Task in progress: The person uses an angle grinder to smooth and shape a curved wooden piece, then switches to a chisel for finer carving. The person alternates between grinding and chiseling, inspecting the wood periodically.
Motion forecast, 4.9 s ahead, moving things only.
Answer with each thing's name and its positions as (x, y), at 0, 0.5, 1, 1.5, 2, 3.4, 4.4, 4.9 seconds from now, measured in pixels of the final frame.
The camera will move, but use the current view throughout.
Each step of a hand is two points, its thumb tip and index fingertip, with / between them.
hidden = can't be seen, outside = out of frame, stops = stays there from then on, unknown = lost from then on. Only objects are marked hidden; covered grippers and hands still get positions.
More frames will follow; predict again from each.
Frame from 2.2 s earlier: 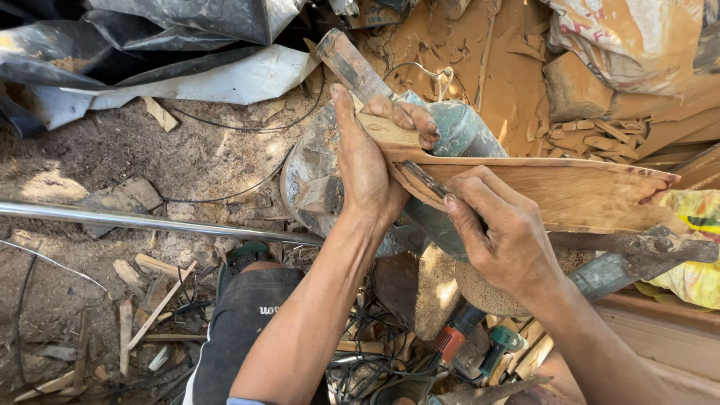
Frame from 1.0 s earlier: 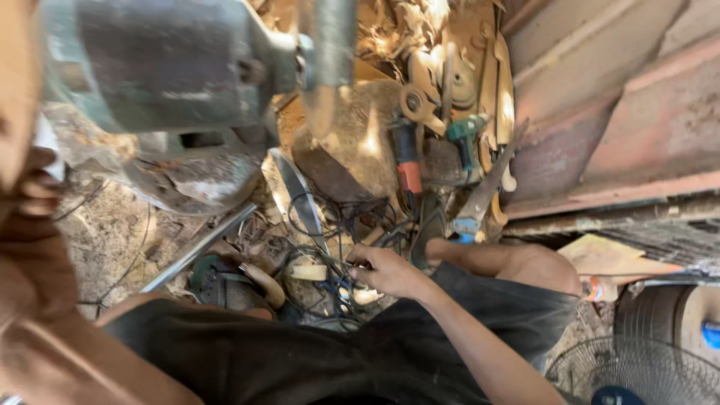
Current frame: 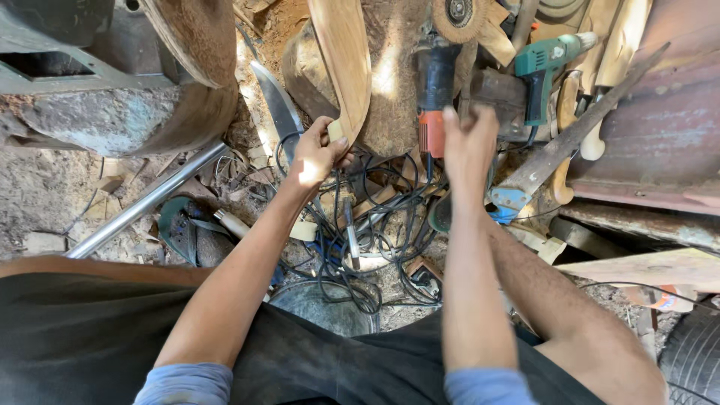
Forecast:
curved wooden sheath piece: (340, 39) (325, 32) (325, 32) (325, 32) (324, 61) (337, 86) stops
orange and black angle grinder: (435, 84) (426, 117) (459, 201) (425, 218) (418, 214) (383, 195) (382, 196) (389, 196)
left hand: (344, 140)/(343, 127) (391, 179)/(361, 157) (414, 287)/(425, 223) (376, 320)/(390, 257) (318, 169)/(304, 162) (327, 151)/(327, 142) stops
right hand: (447, 114)/(472, 112) (410, 111)/(411, 113) (478, 233)/(444, 175) (419, 225)/(398, 217) (386, 227)/(412, 196) (361, 214)/(390, 192) (361, 216)/(392, 194) (367, 214)/(398, 192)

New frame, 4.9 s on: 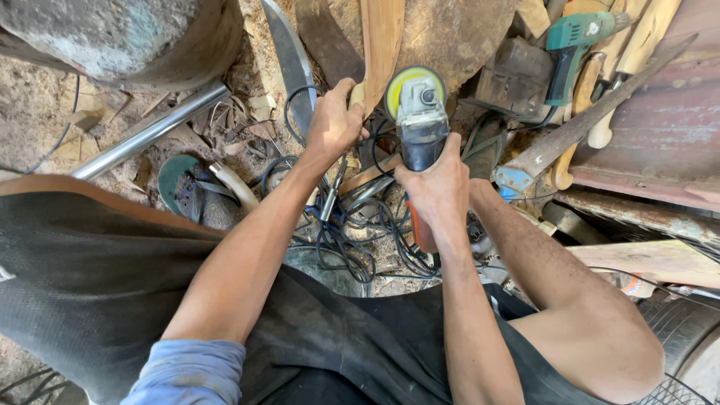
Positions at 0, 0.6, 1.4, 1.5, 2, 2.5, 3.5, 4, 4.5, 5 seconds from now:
curved wooden sheath piece: (382, 23) (382, 20) (386, 30) (386, 26) (382, 29) (381, 30) (413, 86) (456, 59) (456, 59) (431, 48)
orange and black angle grinder: (423, 152) (412, 151) (469, 159) (468, 161) (438, 170) (415, 166) (468, 165) (493, 171) (468, 167) (458, 159)
left hand: (358, 100)/(359, 86) (359, 100)/(357, 82) (353, 103)/(357, 84) (357, 101)/(360, 83) (360, 107)/(361, 88) (360, 105)/(360, 83) (358, 181)/(359, 185) (446, 235)/(430, 208) (447, 264)/(434, 211) (381, 166)/(370, 139)
right hand: (402, 167)/(436, 147) (393, 168)/(428, 147) (443, 156)/(467, 136) (445, 160)/(467, 145) (412, 182)/(447, 159) (391, 181)/(428, 163) (459, 169)/(444, 159) (521, 174)/(474, 153) (483, 171)/(449, 156) (435, 154)/(449, 142)

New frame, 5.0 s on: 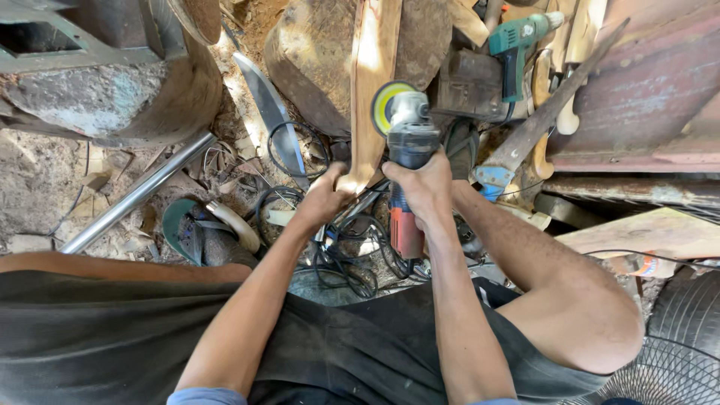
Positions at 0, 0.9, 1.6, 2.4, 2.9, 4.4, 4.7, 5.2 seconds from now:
curved wooden sheath piece: (374, 73) (363, 123) (359, 131) (361, 130) (362, 125) (365, 123) (365, 133) (364, 133)
orange and black angle grinder: (409, 166) (386, 164) (389, 137) (390, 126) (392, 110) (397, 89) (394, 116) (394, 139)
left hand: (352, 185)/(339, 162) (349, 227)/(351, 214) stops
right hand: (386, 166)/(399, 153) (366, 169)/(399, 153) (366, 141)/(398, 126) (369, 128)/(398, 115) (371, 114)/(396, 104) (375, 95)/(399, 86) (374, 121)/(406, 107) (374, 143)/(408, 128)

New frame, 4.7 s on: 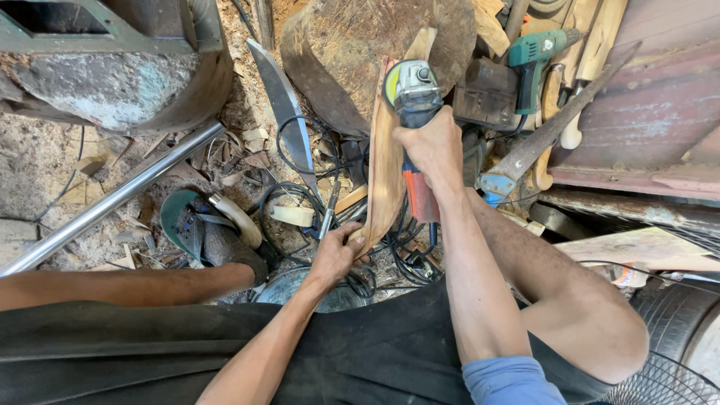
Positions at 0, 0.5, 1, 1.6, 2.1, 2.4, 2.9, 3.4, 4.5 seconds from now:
curved wooden sheath piece: (386, 144) (385, 143) (386, 142) (398, 128) (400, 122) (404, 112) (402, 108) (403, 104) (396, 103)
orange and black angle grinder: (419, 129) (417, 153) (418, 151) (452, 180) (472, 204) (447, 214) (426, 221) (421, 200) (419, 172)
left hand: (363, 237)/(366, 227) (363, 238)/(364, 226) (363, 237)/(363, 226) (363, 218)/(364, 207) (368, 212)/(368, 200) stops
right hand: (399, 134)/(430, 120) (397, 157)/(431, 143) (399, 156)/(433, 142) (427, 179)/(456, 160) (450, 198)/(458, 190) (425, 217)/(439, 206) (408, 227)/(440, 207) (402, 207)/(435, 188) (400, 176)/(431, 160)

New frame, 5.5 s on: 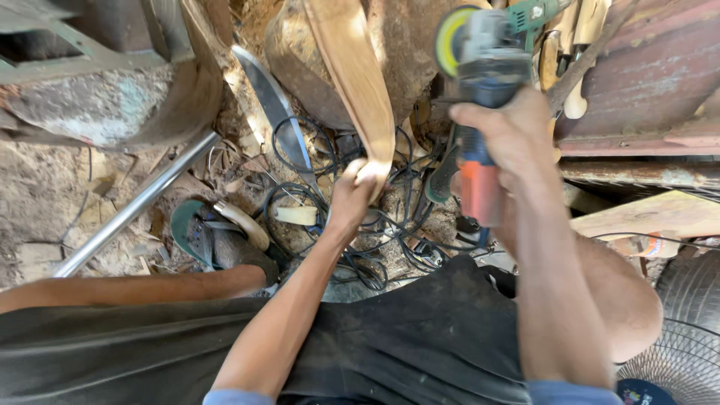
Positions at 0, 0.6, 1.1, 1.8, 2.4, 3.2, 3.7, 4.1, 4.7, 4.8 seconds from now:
curved wooden sheath piece: (351, 62) (367, 54) (361, 108) (358, 99) (334, 84) (337, 90) (338, 90) (336, 89) (338, 90) (343, 91)
orange and black angle grinder: (486, 113) (582, 145) (557, 168) (509, 183) (417, 221) stops
left hand: (373, 178)/(373, 162) (373, 23)/(388, 20) (342, 113)/(351, 114) (319, 114)/(368, 111) (295, 94)/(352, 84) (295, 91)/(350, 84) (297, 92)/(352, 85) (294, 92)/(351, 86) (298, 95)/(346, 87) (302, 94)/(351, 88)
right hand: (457, 112)/(469, 90) (573, 128)/(567, 126) (547, 146)/(543, 140) (489, 175)/(491, 167) (394, 238)/(409, 207) (390, 240)/(402, 206) (388, 240)/(399, 209) (388, 237)/(399, 206) (389, 235)/(403, 203) (390, 232)/(405, 201)

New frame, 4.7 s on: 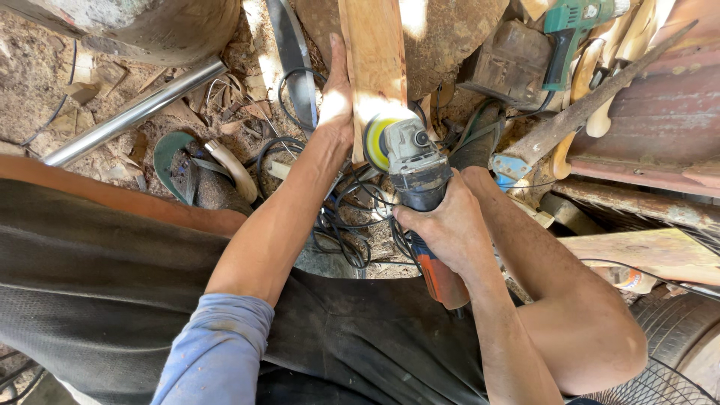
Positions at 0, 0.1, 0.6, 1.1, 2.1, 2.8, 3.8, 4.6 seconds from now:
curved wooden sheath piece: (374, 45) (379, 47) (392, 51) (402, 52) (427, 62) (437, 78) (454, 97) (440, 117)
orange and black angle grinder: (424, 202) (425, 200) (433, 193) (437, 193) (458, 175) (478, 165) (504, 141) (545, 121)
left hand: (331, 38)/(381, 44) (335, 39)/(387, 47) (351, 46)/(405, 64) (360, 48)/(414, 66) (387, 84)/(431, 99) (396, 105)/(437, 122) (412, 130)/(447, 144) (400, 143)/(434, 154)
right hand: (398, 213)/(419, 182) (399, 210)/(421, 181) (403, 199)/(426, 176) (408, 199)/(426, 175) (426, 180)/(450, 147) (445, 167)/(461, 142) (473, 137)/(491, 120) (514, 106)/(537, 84)

